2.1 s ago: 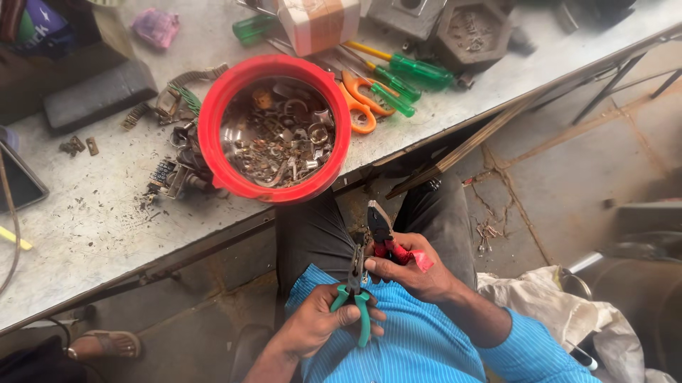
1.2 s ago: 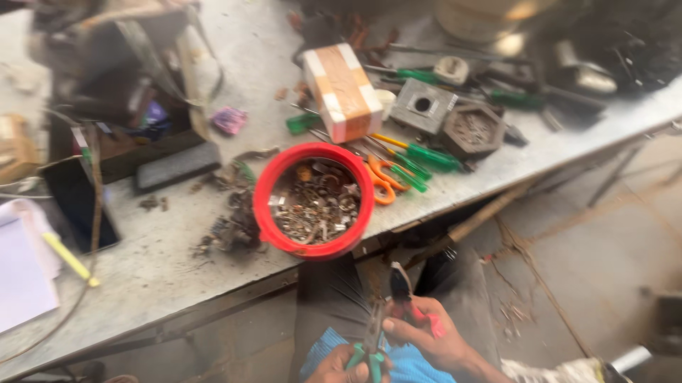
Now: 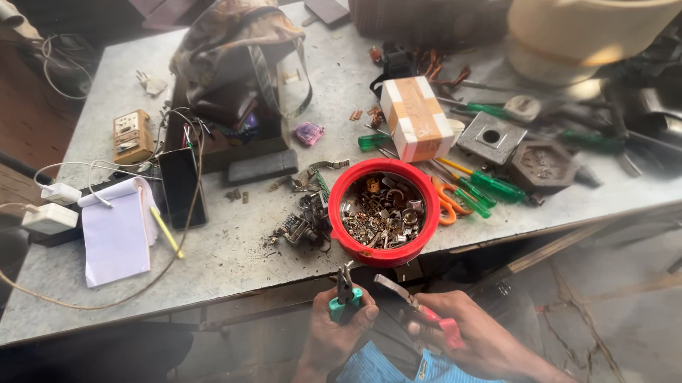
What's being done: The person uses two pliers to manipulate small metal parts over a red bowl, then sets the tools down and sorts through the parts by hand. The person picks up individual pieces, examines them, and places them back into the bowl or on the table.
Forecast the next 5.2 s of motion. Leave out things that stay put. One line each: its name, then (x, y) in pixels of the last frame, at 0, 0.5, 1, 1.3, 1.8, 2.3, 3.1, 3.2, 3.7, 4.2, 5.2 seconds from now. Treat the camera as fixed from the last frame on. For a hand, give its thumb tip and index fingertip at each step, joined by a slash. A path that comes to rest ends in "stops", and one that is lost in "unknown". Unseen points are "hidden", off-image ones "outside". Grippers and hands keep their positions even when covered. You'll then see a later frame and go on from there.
teal-handled needle-nose pliers: (345, 298) (379, 315) (391, 336) (392, 340) (396, 340) (379, 336) (382, 348) (385, 349) (391, 354) (407, 355) (432, 355)
red-handled combination pliers: (422, 310) (425, 270) (434, 290) (441, 300) (443, 295) (452, 346) (458, 370) (458, 370) (469, 373) (478, 369) (484, 348)
small metal part: (347, 265) (389, 286) (398, 302) (399, 308) (407, 306) (389, 310) (405, 341) (408, 341) (418, 344) (429, 342) (453, 327)
left hand: (373, 310)/(361, 293) (403, 337)/(401, 337) (401, 362)/(422, 351) (400, 364)/(422, 348) (399, 364)/(416, 376) (412, 358)/(395, 351) (405, 355)/(394, 343) (406, 357)/(396, 343) (408, 359)/(403, 345) (416, 362)/(412, 350) (456, 363)/(446, 364)
right hand: (413, 328)/(411, 305) (408, 297)/(398, 283) (408, 306)/(406, 303) (411, 313)/(409, 309) (418, 310)/(413, 306) (442, 366)/(437, 361) outside/(437, 362) outside/(437, 360) outside outside (468, 361)/(473, 346)

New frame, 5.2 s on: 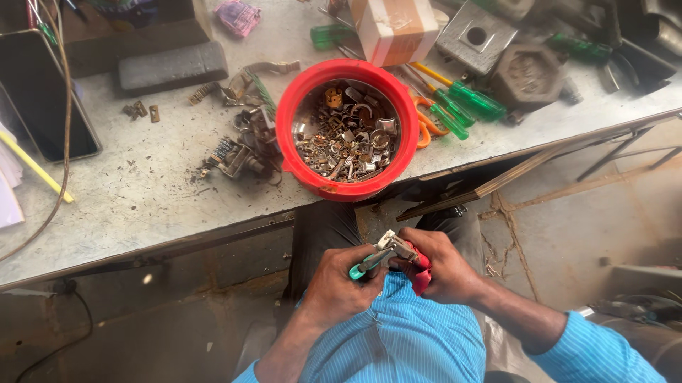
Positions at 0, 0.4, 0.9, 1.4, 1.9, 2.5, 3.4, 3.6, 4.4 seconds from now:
teal-handled needle-nose pliers: (363, 266) (368, 270) (371, 276) (372, 284) (360, 278) (363, 290) (355, 308) (352, 324) (347, 316)
red-handled combination pliers: (413, 255) (413, 247) (431, 253) (431, 270) (433, 272) (431, 292) (439, 308) (443, 321) (431, 318)
small metal part: (386, 238) (387, 232) (390, 237) (387, 250) (389, 251) (387, 272) (389, 297) (390, 318) (380, 314)
left hand: (386, 271)/(376, 273) (399, 287)/(374, 293) (398, 297)/(373, 301) (396, 301)/(402, 272) (382, 291)/(388, 264) (386, 304)/(385, 286) (372, 326)/(357, 317) (362, 345)/(354, 334) (359, 334)/(352, 321)
right hand: (397, 267)/(403, 255) (402, 251)/(402, 238) (433, 265)/(425, 249) (424, 291)/(421, 277) (426, 301)/(429, 288) (428, 332)/(415, 312) (443, 331)/(442, 321) (462, 342)/(447, 327) (431, 352)/(437, 345)

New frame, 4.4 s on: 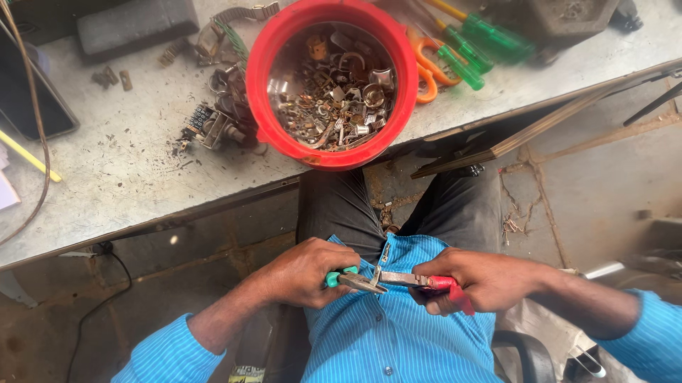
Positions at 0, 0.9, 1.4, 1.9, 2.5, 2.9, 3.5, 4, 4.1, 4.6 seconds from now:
teal-handled needle-nose pliers: (343, 278) (344, 272) (340, 261) (334, 271) (354, 283) (359, 253) (354, 256) stops
red-handled combination pliers: (428, 282) (420, 258) (403, 240) (401, 266) (398, 226) (420, 203) (429, 211) stops
small metal part: (376, 277) (376, 256) (362, 232) (345, 235) (374, 244) (384, 216) (380, 221) stops
left hand: (356, 296)/(348, 283) (359, 284)/(352, 279) (362, 281)/(338, 277) (357, 309)/(339, 300) (359, 314)/(366, 303) (376, 283)/(366, 262) (358, 275)/(354, 248) (354, 276)/(349, 243) stops
right hand: (426, 316)/(434, 308) (418, 275)/(418, 254) (408, 255)/(405, 236) (395, 284)/(390, 263) (374, 257)/(378, 237) (382, 232)/(395, 221) (391, 228)/(401, 215) stops

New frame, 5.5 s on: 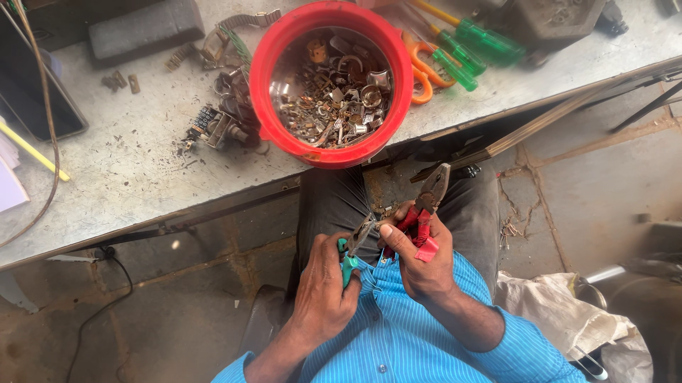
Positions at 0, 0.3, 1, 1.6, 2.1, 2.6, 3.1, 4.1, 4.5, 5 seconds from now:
teal-handled needle-nose pliers: (348, 253) (346, 253) (339, 251) (338, 250) (336, 251) (318, 241) (306, 242) (305, 242) (306, 244) (314, 248)
red-handled combination pliers: (423, 212) (422, 212) (416, 219) (417, 218) (410, 219) (384, 245) (361, 272) (370, 271) (371, 273) (378, 275)
small metal part: (377, 221) (378, 222) (374, 228) (371, 225) (369, 227) (347, 216) (345, 230) (346, 234) (347, 238) (356, 242)
left hand: (354, 271)/(345, 236) (359, 263)/(345, 237) (331, 271)/(334, 229) (332, 272)/(332, 228) (331, 272)/(333, 238) (330, 242)/(314, 237) (302, 234)/(296, 232) (297, 234)/(294, 229) (299, 239)/(296, 228) (308, 243)/(302, 237)
right hand: (388, 230)/(398, 217) (388, 232)/(398, 217) (382, 238)/(391, 223) (381, 234)/(392, 221) (376, 236)/(387, 222) (373, 255)/(363, 257) (358, 293)/(347, 290) (369, 295)/(366, 301) (370, 295)/(364, 299) (384, 310)/(375, 303)

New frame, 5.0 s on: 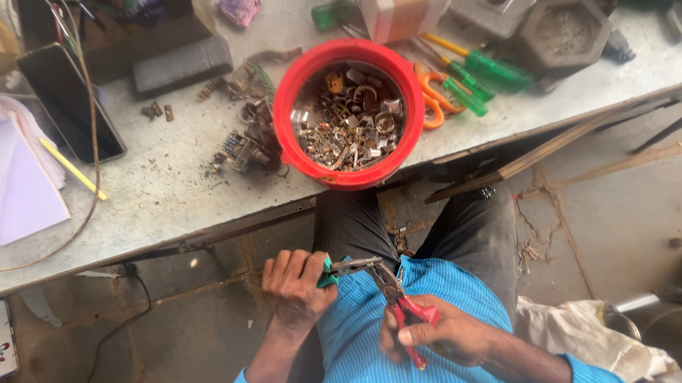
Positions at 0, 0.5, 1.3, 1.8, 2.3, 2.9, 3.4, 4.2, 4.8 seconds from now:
teal-handled needle-nose pliers: (332, 270) (352, 263) (363, 296) (362, 307) (358, 316) (355, 315) (345, 318) (348, 329) (351, 337)
red-handled combination pliers: (396, 299) (416, 285) (444, 304) (453, 304) (447, 315) (439, 327) (428, 329) (435, 330) (442, 339)
small metal part: (374, 265) (388, 252) (402, 286) (398, 297) (393, 320) (388, 328) (380, 324) (391, 331) (396, 344)
left hand: (326, 266)/(320, 259) (360, 273)/(341, 254) (377, 319)/(373, 301) (373, 342)/(363, 318) (359, 326)/(350, 313) (353, 320)/(346, 310) (349, 326)/(335, 315) (355, 341)/(337, 333) (338, 343)/(339, 339)
right hand: (402, 336)/(393, 328) (418, 314)/(418, 315) (449, 343)/(454, 330) (455, 339)/(465, 317) (448, 340)/(435, 327) (460, 374)/(435, 356) (428, 334)/(423, 355) outside/(437, 368) (433, 375)/(442, 353)

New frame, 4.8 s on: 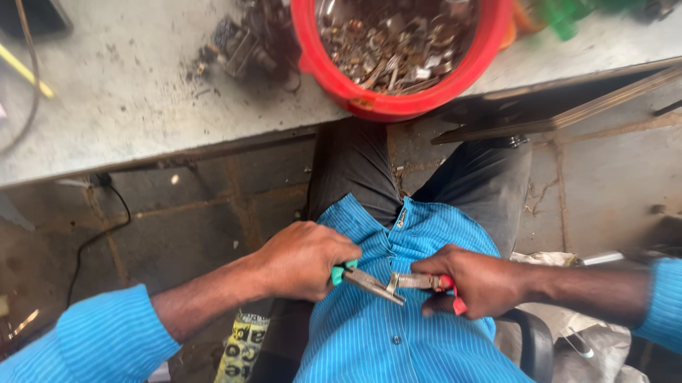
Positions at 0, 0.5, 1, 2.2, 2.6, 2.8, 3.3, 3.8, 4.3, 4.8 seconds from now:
teal-handled needle-nose pliers: (346, 272) (349, 252) (347, 227) (338, 241) (335, 232) (327, 219) (323, 211) (279, 204) (333, 213) (371, 214)
red-handled combination pliers: (441, 283) (422, 229) (387, 190) (415, 217) (416, 219) (418, 221) (494, 157) outside outside outside
small metal part: (392, 283) (379, 227) (343, 183) (356, 224) (354, 207) (340, 184) (334, 178) (284, 168) (360, 189) (427, 203)
left hand: (332, 276)/(333, 273) (364, 273)/(340, 269) (378, 251)/(351, 253) (366, 261)/(335, 258) (360, 246)/(332, 245) (352, 229)/(329, 235) (339, 226)/(326, 230) (288, 217)/(282, 200) (343, 235)/(330, 198) (388, 240)/(363, 194)
right hand: (427, 315)/(439, 296) (424, 246)/(416, 225) (382, 197)/(394, 179) (416, 246)/(391, 222) (424, 244)/(395, 220) (441, 255)/(393, 217) (480, 202)/(495, 142) (575, 27)/outside (538, 7)/outside (453, 180)/(445, 136)

